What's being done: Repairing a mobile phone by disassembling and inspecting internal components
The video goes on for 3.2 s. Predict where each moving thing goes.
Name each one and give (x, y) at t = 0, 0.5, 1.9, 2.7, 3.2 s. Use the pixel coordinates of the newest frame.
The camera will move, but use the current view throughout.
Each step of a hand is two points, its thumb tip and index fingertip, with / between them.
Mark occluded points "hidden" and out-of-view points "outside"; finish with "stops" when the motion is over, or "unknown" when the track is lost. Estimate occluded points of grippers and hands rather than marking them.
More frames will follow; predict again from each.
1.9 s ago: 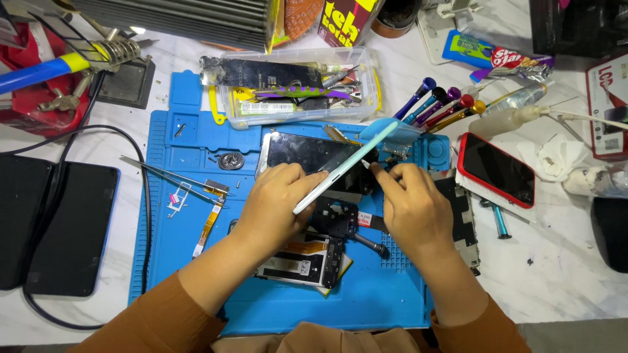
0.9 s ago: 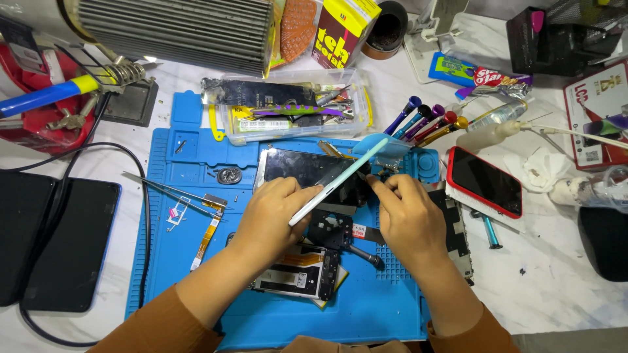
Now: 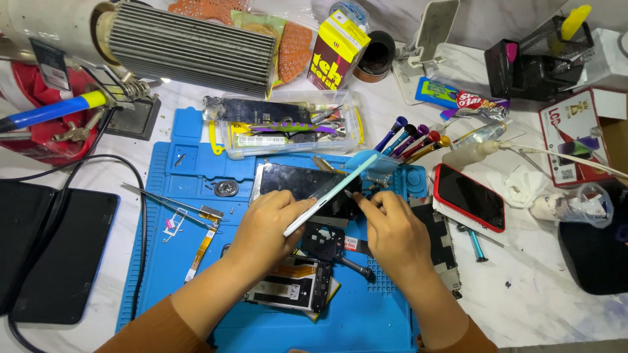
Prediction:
mint green phone back cover: (332, 194) (331, 196) (329, 185) (328, 184) (322, 178)
left hand: (302, 220)/(313, 205) (302, 222)/(314, 207) (310, 213)/(304, 224) (307, 212)/(308, 217) (305, 208)/(301, 219)

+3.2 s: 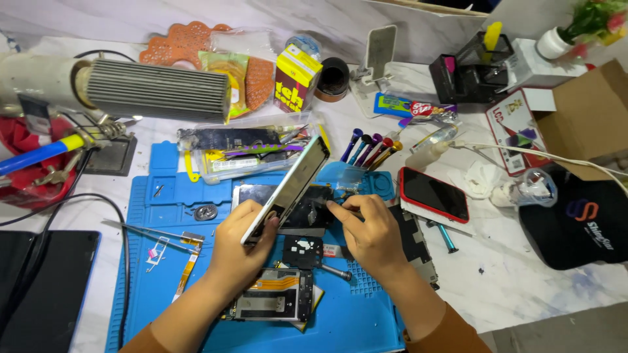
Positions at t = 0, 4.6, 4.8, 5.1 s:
mint green phone back cover: (290, 189) (271, 187) (274, 185) (278, 189)
brass-handled craft knife: (327, 203) (322, 256) (322, 256) (314, 245)
left hand: (278, 218)/(275, 230) (262, 211)/(257, 207) (261, 210)/(256, 206) (258, 206)/(262, 199)

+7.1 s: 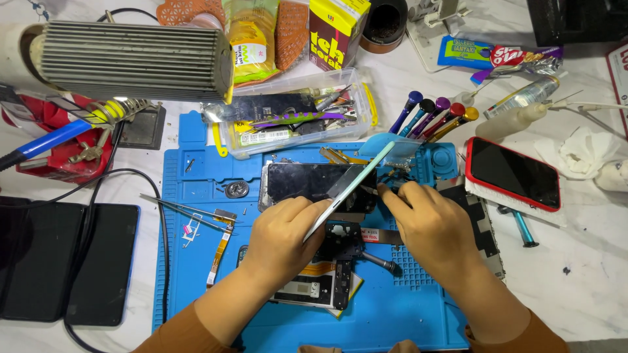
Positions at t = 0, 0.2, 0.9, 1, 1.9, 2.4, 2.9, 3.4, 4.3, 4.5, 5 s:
brass-handled craft knife: (373, 191) (372, 193) (370, 197) (372, 197) (365, 202) (371, 199) (368, 201) (371, 198) (388, 180) stops
right hand: (402, 197)/(386, 195) (401, 199)/(384, 197) (399, 205)/(379, 199) (399, 205)/(382, 201) (385, 209)/(379, 204) (394, 206)/(385, 199) (390, 206)/(383, 204) (389, 206)/(383, 205) (412, 192)/(400, 186) (409, 196)/(397, 191) (411, 198)/(397, 190)

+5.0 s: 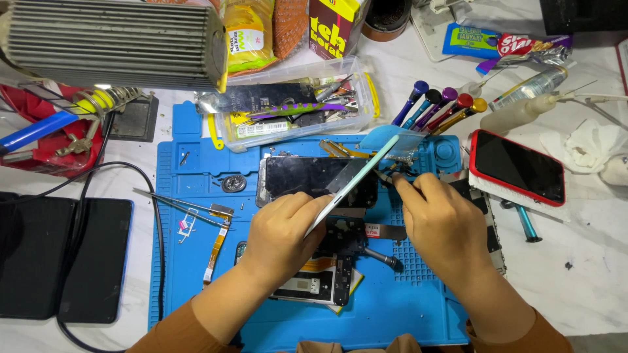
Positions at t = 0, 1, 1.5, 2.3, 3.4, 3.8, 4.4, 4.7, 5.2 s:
brass-handled craft knife: (388, 178) (395, 170) (393, 166) (393, 168) (386, 182) (385, 183) (379, 185) stops

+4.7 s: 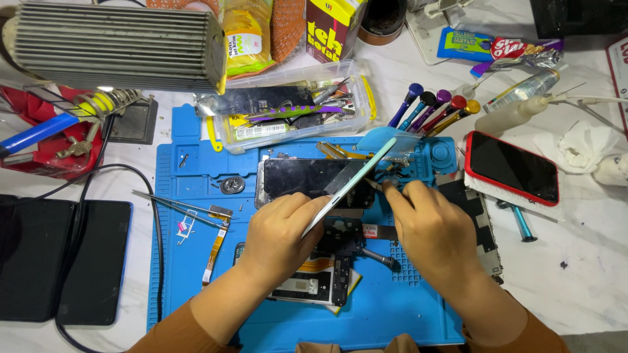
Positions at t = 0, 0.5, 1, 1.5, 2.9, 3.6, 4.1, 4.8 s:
brass-handled craft knife: (377, 186) (378, 187) (376, 192) (370, 195) (369, 197) (366, 199) (368, 197) (368, 193)
right hand: (403, 199)/(390, 193) (399, 195)/(388, 188) (400, 202)/(388, 199) (396, 203)/(382, 198) (389, 205)/(380, 198) (388, 206)/(376, 196) (393, 204)/(379, 194) (392, 201)/(377, 188)

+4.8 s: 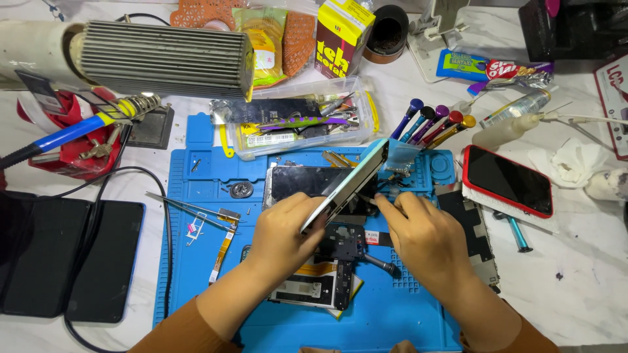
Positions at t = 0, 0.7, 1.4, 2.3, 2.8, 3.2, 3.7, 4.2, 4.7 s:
mint green phone back cover: (348, 185) (356, 195) (360, 206) (353, 209) (344, 202) (345, 198) (372, 231) (377, 239) (356, 196)
brass-handled craft knife: (370, 200) (360, 208) (346, 225) (369, 228) (367, 234) (364, 274) (375, 277) (385, 277) (403, 262)
left hand: (320, 215)/(329, 205) (323, 212)/(327, 194) (335, 224)/(333, 221) (319, 215)/(320, 223) (315, 216)/(304, 169) (310, 245)/(334, 237) (329, 254)/(361, 249) (326, 266)/(357, 258) (314, 224)/(319, 182)
right hand: (393, 208)/(379, 196) (392, 216)/(366, 203) (370, 230)/(350, 218) (377, 226)/(368, 208) (375, 225)/(370, 221) (363, 258)/(361, 239) (365, 249)/(365, 235) (370, 251)/(366, 231) (382, 239)/(379, 211)

